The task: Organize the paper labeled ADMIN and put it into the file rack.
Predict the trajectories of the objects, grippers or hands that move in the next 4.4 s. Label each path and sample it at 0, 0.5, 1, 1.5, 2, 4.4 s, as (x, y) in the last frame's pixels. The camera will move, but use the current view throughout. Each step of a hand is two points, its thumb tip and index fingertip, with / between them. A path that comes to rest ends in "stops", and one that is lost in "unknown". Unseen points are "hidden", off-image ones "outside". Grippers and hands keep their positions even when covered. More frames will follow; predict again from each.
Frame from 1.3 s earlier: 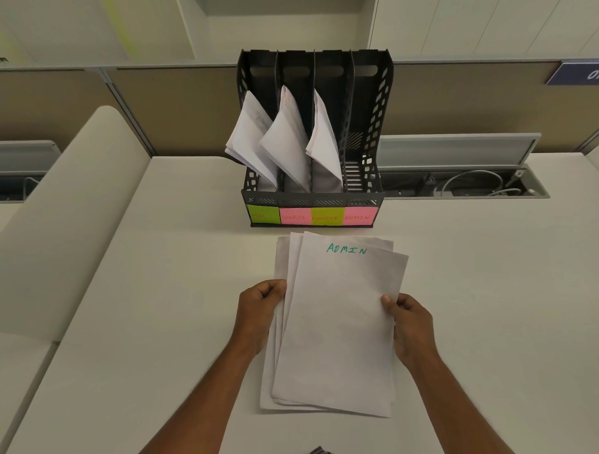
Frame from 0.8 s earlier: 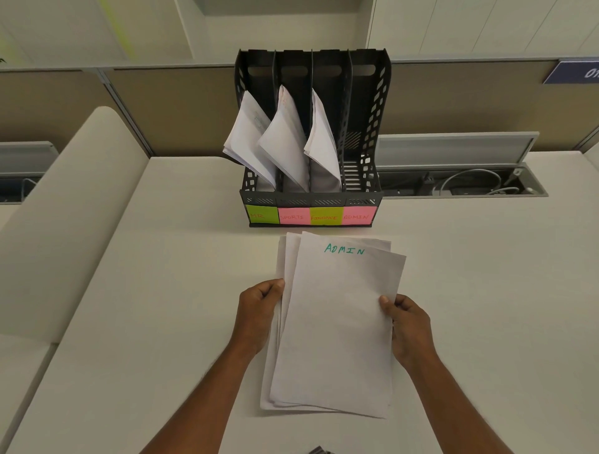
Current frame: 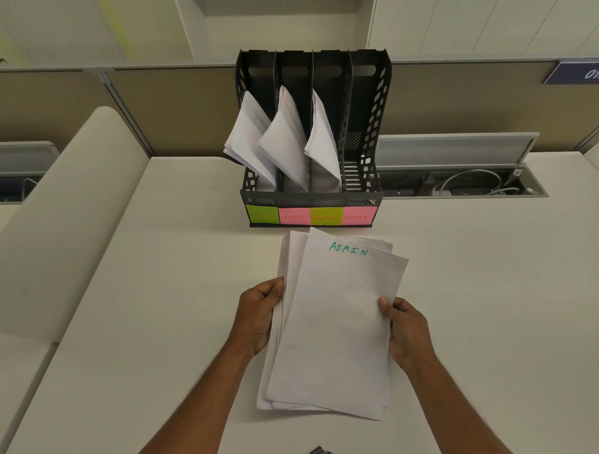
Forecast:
stack of white papers labeled ADMIN: (334, 322) (333, 323) (348, 316) (346, 312) (330, 328) (363, 114)
left hand: (281, 285)/(288, 278) (278, 279)/(275, 292) (278, 284)/(284, 273) (271, 278)/(272, 295) (277, 280)/(290, 283) (363, 101)/(368, 124)
right hand: (378, 302)/(375, 300) (387, 302)/(382, 302) (412, 297)/(411, 295) (424, 289)/(423, 288) (370, 284)/(370, 287) (372, 169)/(370, 168)

